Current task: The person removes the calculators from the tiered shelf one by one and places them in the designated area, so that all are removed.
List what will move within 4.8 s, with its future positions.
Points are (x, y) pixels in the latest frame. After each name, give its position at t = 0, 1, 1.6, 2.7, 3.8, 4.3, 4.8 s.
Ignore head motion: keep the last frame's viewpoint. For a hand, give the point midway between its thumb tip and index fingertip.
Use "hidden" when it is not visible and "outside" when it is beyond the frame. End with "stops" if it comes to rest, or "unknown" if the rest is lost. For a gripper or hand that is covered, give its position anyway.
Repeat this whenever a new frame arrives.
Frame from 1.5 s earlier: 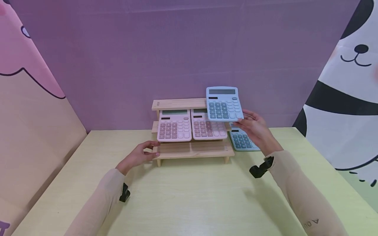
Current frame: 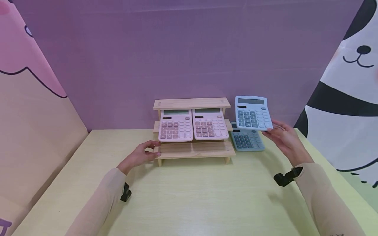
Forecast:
light blue calculator: (253, 113) (264, 127) (272, 132) (282, 138) (279, 138) stops
right hand: (272, 123) (282, 136) (291, 141) (299, 145) (296, 146) stops

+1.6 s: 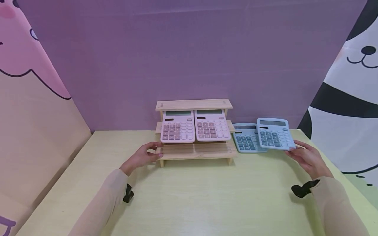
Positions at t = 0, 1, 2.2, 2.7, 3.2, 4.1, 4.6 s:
light blue calculator: (275, 134) (285, 139) (281, 139) (281, 139) stops
right hand: (294, 143) (303, 146) (299, 147) stops

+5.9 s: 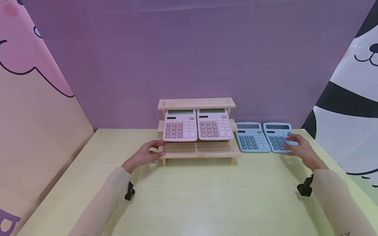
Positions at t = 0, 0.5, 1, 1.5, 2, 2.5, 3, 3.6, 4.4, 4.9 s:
right hand: (288, 139) (277, 141) (266, 142) (256, 140) (246, 138) (239, 134) stops

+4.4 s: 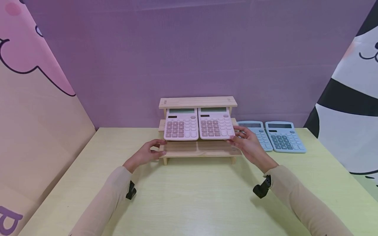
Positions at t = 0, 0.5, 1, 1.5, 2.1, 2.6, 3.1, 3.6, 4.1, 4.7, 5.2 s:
pink calculator: (216, 123) (216, 124) (217, 125) (218, 126) (219, 127) (225, 126) (232, 127) (243, 128) (253, 129) (262, 135) (264, 142)
right hand: (237, 131) (238, 133) (239, 134) (240, 136) (241, 136) (246, 136) (254, 137) (265, 138) (275, 141) (286, 147) (288, 153)

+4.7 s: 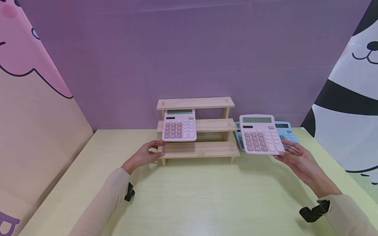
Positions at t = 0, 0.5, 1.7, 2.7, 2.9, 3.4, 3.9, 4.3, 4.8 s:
pink calculator: (260, 134) (263, 142) (263, 154) (262, 158) stops
right hand: (284, 146) (287, 152) (287, 161) (286, 166) stops

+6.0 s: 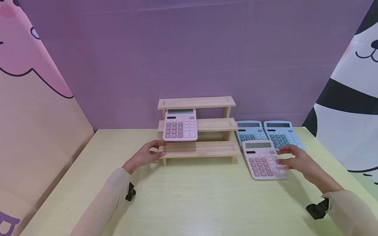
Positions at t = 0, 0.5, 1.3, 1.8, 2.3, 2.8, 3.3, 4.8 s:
right hand: (280, 153) (264, 151) (240, 146) (225, 143) (213, 140) (205, 137) stops

